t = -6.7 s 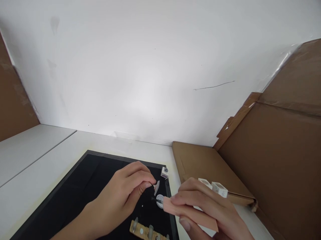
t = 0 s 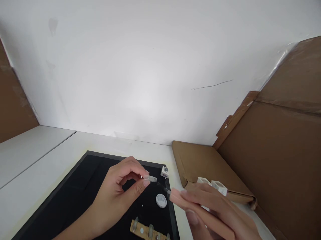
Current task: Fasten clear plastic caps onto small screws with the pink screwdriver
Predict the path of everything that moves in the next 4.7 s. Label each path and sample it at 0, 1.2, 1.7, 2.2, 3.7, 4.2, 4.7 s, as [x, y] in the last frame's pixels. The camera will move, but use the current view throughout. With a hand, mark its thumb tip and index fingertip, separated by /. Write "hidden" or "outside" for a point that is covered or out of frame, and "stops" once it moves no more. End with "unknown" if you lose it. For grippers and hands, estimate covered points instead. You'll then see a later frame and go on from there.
pink-handled brush applicator tool: hidden hidden [191, 200] hidden [192, 204] [187, 206] [187, 209]
clear plastic tip on small metal stem: [149, 178] [152, 183] [152, 184] [155, 184] stops
left hand: [148, 176]/[151, 179] [141, 172]/[152, 180] [136, 176]/[150, 184] [138, 176]/[154, 183] [141, 178]/[153, 180] stops

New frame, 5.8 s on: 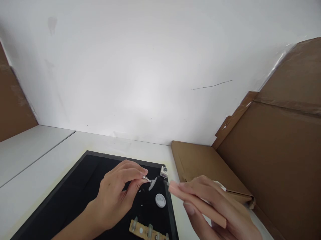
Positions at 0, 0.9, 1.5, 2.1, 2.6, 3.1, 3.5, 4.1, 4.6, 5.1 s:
pink-handled brush applicator tool: [196, 202] [194, 203] [192, 203] [187, 199] [189, 203] [188, 197] [192, 197] [183, 202] [194, 193] [195, 198]
clear plastic tip on small metal stem: [151, 183] [151, 181] [148, 178] [147, 179] [146, 176] [148, 184] [148, 183] [150, 181] [147, 178] [145, 174]
left hand: [138, 177]/[145, 179] [150, 177]/[142, 170] [149, 176]/[140, 169] [149, 179]/[140, 169] [144, 172]/[137, 168] [143, 176]/[139, 173] [142, 176]/[138, 173] [142, 174]/[140, 173] [141, 174]/[137, 172] [144, 172]/[147, 175]

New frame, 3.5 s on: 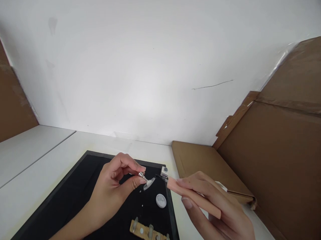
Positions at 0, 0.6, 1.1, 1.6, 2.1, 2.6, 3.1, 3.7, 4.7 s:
pink-handled brush applicator tool: [192, 197] [183, 201] [194, 192] [195, 197] [189, 194] [186, 194] [187, 195] [187, 195] [189, 195]
clear plastic tip on small metal stem: [148, 182] [150, 180] [147, 177] [145, 173] [152, 177] [155, 175] [153, 172] [155, 178] [152, 174]
left hand: [142, 175]/[138, 172] [143, 173]/[140, 172] [141, 174]/[137, 171] [144, 171]/[147, 174] [144, 173]/[151, 178] [144, 174]/[152, 177] [142, 171]/[150, 174] [145, 176]/[153, 178] [144, 175]/[149, 181]
right hand: [181, 191]/[173, 181] [176, 197]/[164, 188] [184, 186]/[177, 179] [184, 189]/[178, 181] [179, 190]/[176, 181] [177, 188]/[172, 181] [178, 191]/[172, 185] [177, 190]/[173, 181] [181, 191]/[177, 181]

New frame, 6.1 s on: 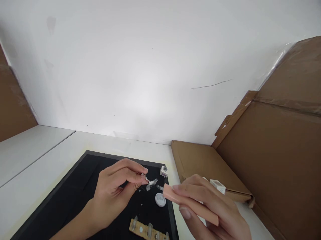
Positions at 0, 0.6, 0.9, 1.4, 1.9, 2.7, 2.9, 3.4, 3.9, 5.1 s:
pink-handled brush applicator tool: [189, 204] [189, 201] [185, 200] [193, 197] [186, 196] [189, 201] [189, 201] [189, 202] [196, 201] [193, 196]
clear plastic tip on small metal stem: [150, 183] [149, 176] [152, 182] [150, 181] [151, 182] [149, 183] [150, 183] [149, 182] [151, 180] [154, 177]
left hand: [141, 174]/[147, 186] [139, 168]/[148, 179] [142, 173]/[149, 186] [140, 173]/[145, 187] [141, 174]/[147, 187] [151, 184]/[142, 181] [151, 185]/[141, 182] [150, 184]/[140, 182] [151, 182]/[143, 178] [152, 182]/[145, 181]
right hand: [180, 197]/[170, 191] [180, 194]/[172, 190] [178, 193]/[168, 188] [181, 190]/[173, 185] [178, 191]/[170, 186] [179, 196]/[172, 188] [178, 193]/[171, 187] [179, 197]/[170, 189] [186, 196]/[178, 191] [184, 189]/[178, 183]

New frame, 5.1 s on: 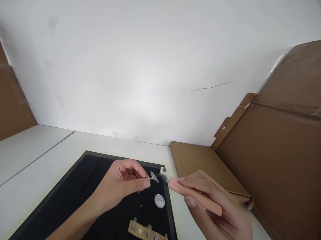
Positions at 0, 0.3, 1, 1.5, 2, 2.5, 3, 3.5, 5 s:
pink-handled brush applicator tool: [193, 195] [182, 189] [178, 169] [169, 169] [167, 171] [170, 175] [173, 180] [174, 183] [178, 180]
clear plastic tip on small metal stem: [153, 177] [153, 173] [146, 163] [148, 163] [149, 162] [149, 161] [151, 168] [152, 168] [149, 166]
left hand: [152, 182]/[144, 181] [151, 178]/[145, 177] [148, 165]/[144, 164] [148, 166]/[145, 164] [150, 165]/[146, 164] [150, 163]/[148, 163] [153, 172]/[149, 171] [152, 171]/[149, 171] [148, 169]/[146, 169]
right hand: [184, 189]/[178, 183] [176, 187]/[169, 181] [172, 170]/[165, 165] [164, 168]/[161, 165] [164, 167]/[158, 167] [165, 172]/[161, 171] [169, 178]/[163, 172] [170, 180]/[165, 176] [175, 179]/[168, 173]

